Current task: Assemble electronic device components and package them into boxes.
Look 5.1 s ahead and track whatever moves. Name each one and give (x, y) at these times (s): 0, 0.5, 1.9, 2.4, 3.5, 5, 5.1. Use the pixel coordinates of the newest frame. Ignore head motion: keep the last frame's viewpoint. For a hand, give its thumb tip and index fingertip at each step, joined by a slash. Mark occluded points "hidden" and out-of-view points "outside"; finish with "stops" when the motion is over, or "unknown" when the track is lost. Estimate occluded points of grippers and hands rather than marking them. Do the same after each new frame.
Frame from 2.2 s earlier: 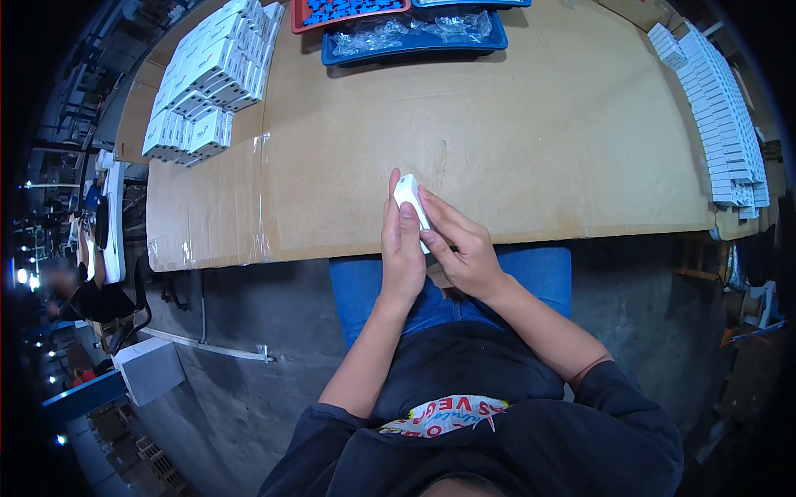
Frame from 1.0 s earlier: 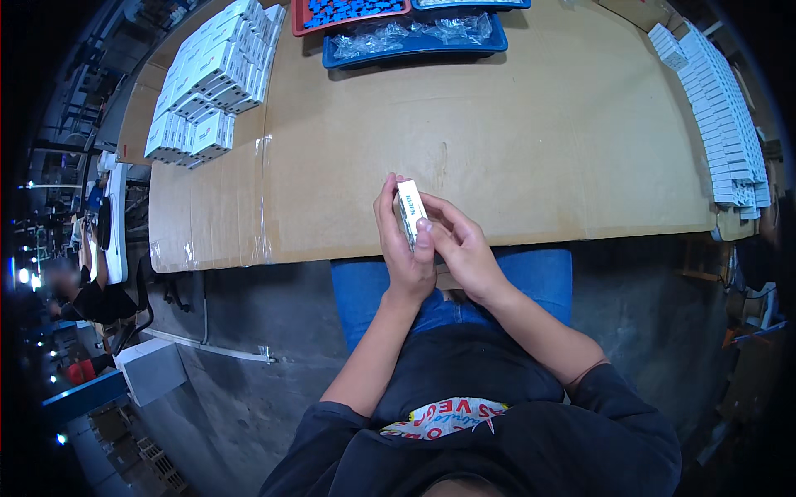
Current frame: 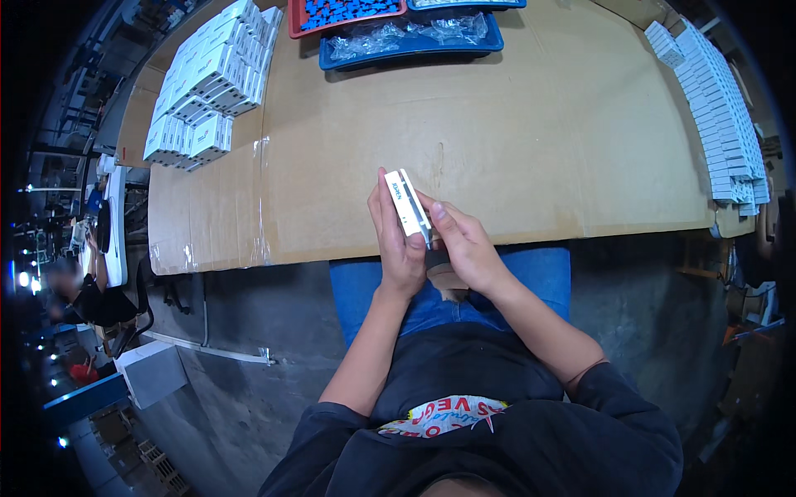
white device base with exposed components: (403, 207) (410, 226) (402, 209) (401, 223) (396, 176) (363, 111) (357, 100)
white square cover plate: (417, 205) (433, 226) (420, 210) (416, 216) (458, 156) (447, 92) (447, 92)
left hand: (409, 231)/(382, 173) (393, 196)/(436, 194) (423, 213)/(401, 174) (396, 246)/(392, 183) (375, 179)/(360, 140) (407, 189)/(391, 161) (407, 190)/(389, 159)
right hand: (426, 213)/(412, 197) (422, 263)/(421, 194) (445, 199)/(427, 195) (418, 230)/(414, 201) (467, 157)/(458, 150) (488, 73)/(488, 67) (494, 46)/(497, 41)

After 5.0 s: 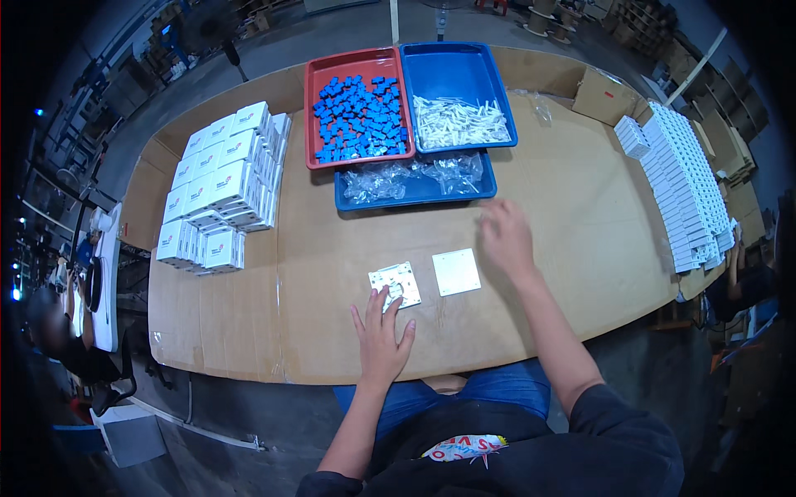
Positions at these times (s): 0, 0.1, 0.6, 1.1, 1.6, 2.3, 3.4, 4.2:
small clear plastic bag: hidden hidden (478, 175) (445, 265) (426, 269) (421, 264) (423, 288) (431, 297)
left hand: (412, 324)/(399, 300) (413, 325)/(398, 299) (395, 321)/(386, 305) (437, 252)/(452, 251) (409, 252)/(424, 242) (430, 254)/(428, 246) (421, 258)/(442, 270) (432, 267)/(451, 283)
right hand: (482, 219)/(482, 212) (487, 188)/(489, 182) (487, 176)/(488, 177) (458, 262)/(456, 259) (456, 261)/(451, 265) (442, 272)/(433, 275) (443, 278)/(446, 274) (441, 289)/(442, 298)

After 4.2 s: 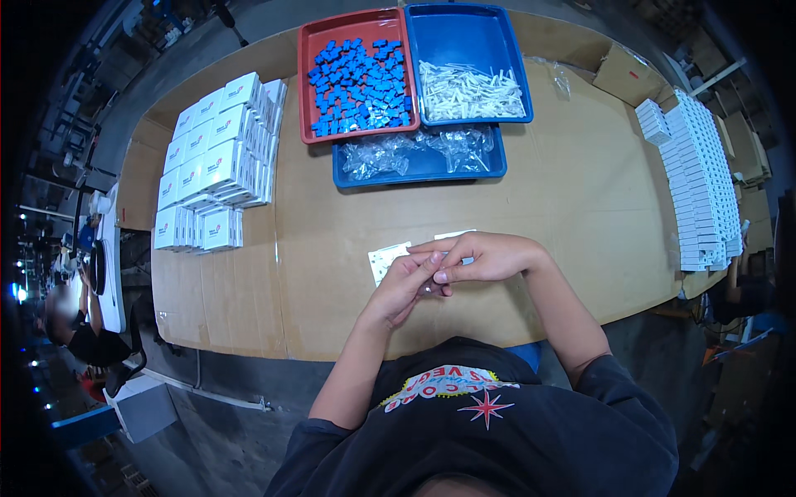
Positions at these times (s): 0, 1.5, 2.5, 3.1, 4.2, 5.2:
small clear plastic bag: (432, 285) (425, 283) (436, 269) (430, 273) (430, 277) (423, 261)
small fastener: hidden (472, 59) (437, 244) hidden hidden hidden
left hand: (434, 254)/(453, 268) (416, 260)/(443, 265) (421, 245)/(449, 253) (417, 245)/(445, 251) (418, 263)/(444, 266) (403, 246)/(434, 245)
right hand: (441, 280)/(442, 286) (476, 61)/(471, 66) (450, 248)/(446, 242) (424, 257)/(421, 261) (469, 85)/(468, 81) (458, 234)/(456, 225)

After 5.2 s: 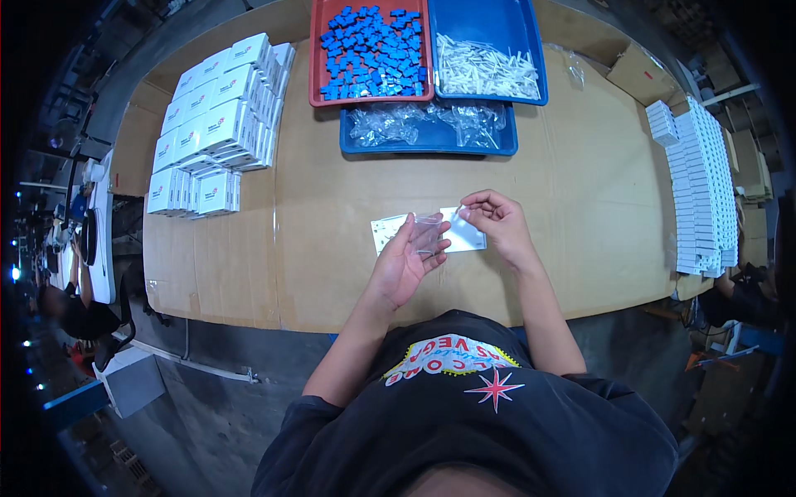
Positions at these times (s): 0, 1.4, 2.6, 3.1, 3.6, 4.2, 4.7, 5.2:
small clear plastic bag: (427, 234) (439, 248) (430, 249) (428, 250) (431, 243) (436, 242) (433, 249) (438, 244)
white plastic wall anchor: (461, 211) (435, 257) (426, 261) (423, 261) (426, 255) (433, 255) (428, 260) (427, 256)
metal screw: hidden hidden hidden hidden (485, 54) (436, 226) hidden hidden
left hand: (407, 217)/(438, 219) (425, 228)/(450, 231) (412, 227)/(446, 234) (415, 233)/(444, 234) (413, 228)/(443, 229) stops
right hand: (464, 209)/(462, 200) (436, 232)/(433, 240) (484, 67)/(480, 62) (475, 60)/(470, 50) (492, 64)/(482, 54) (448, 228)/(444, 223) (439, 237)/(430, 239) (436, 256)/(435, 251)

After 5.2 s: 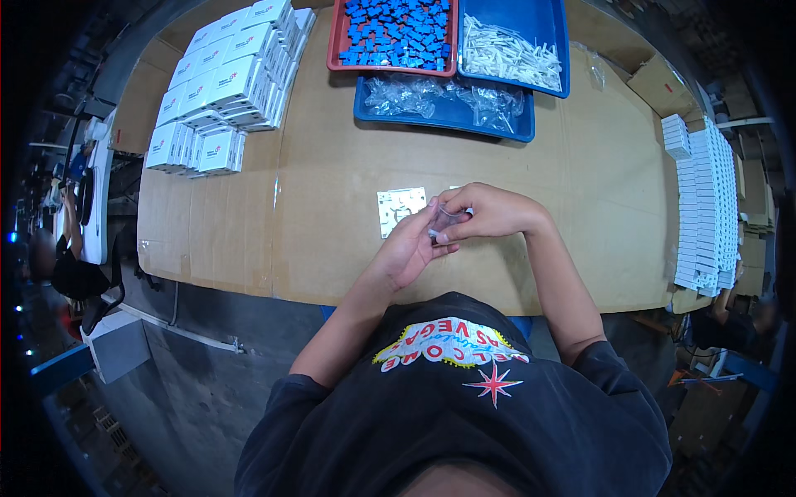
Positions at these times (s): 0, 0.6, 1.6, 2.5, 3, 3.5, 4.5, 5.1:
small clear plastic bag: (445, 221) (443, 214) (439, 219) (437, 223) (429, 219) (436, 217) (436, 220) (441, 204)
white plastic wall anchor: (433, 232) (431, 222) (431, 230) (431, 233) (424, 229) (430, 229) (432, 232) (435, 216)
white plastic wall anchor: hidden hidden hidden (538, 41) (525, 89) (449, 196) (436, 228) (439, 212)
right hand: (443, 232)/(441, 228) (445, 223)/(443, 214) (475, 140)/(467, 148) (541, 50)/(535, 47) (527, 99)/(522, 92) (456, 197)/(452, 188) (449, 218)/(435, 217) (452, 203)/(442, 202)

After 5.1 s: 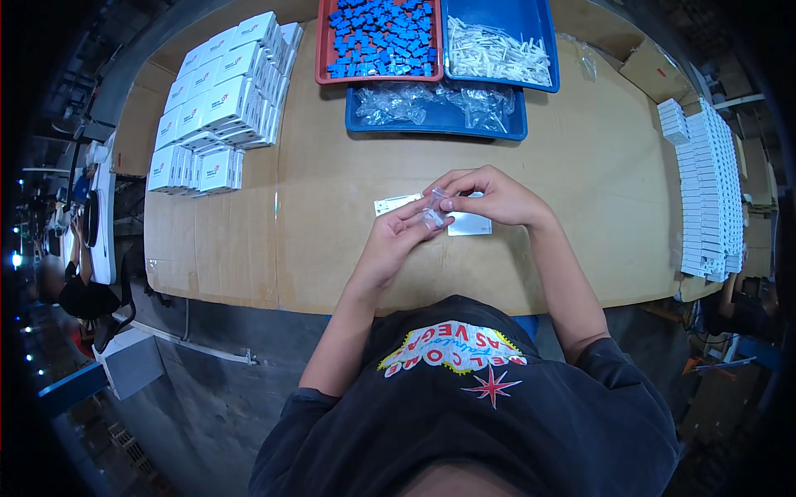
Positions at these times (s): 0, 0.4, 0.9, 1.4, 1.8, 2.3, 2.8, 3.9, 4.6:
small clear plastic bag: (435, 210) (431, 214) (438, 215) (433, 221) (431, 224) (420, 227) (426, 217) (405, 187) (426, 207)
white plastic wall anchor: (430, 222) (428, 227) (429, 229) (429, 230) (423, 234) (416, 238) (422, 227) (408, 203) (424, 218)
white plastic wall anchor: (434, 217) (430, 224) (431, 225) (432, 227) (425, 231) (418, 236) (424, 225) (411, 198) (426, 214)
metal screw: hidden hidden hidden hidden hidden hidden (547, 55) (467, 138) (424, 193)
left hand: (424, 210)/(441, 201) (420, 195)/(443, 204) (426, 196)/(445, 207) (429, 200)/(446, 214) (431, 218)/(440, 209) (417, 215)/(434, 211) (412, 205)/(434, 201) (381, 173)/(412, 165) (405, 184)/(434, 190)
right hand: (446, 208)/(436, 207) (445, 211)/(431, 212) (445, 216)/(438, 218) (447, 211)/(436, 212) (513, 84)/(510, 80) (528, 64)/(527, 61) (545, 56)/(540, 54) (484, 138)/(476, 129) (432, 189)/(429, 185)

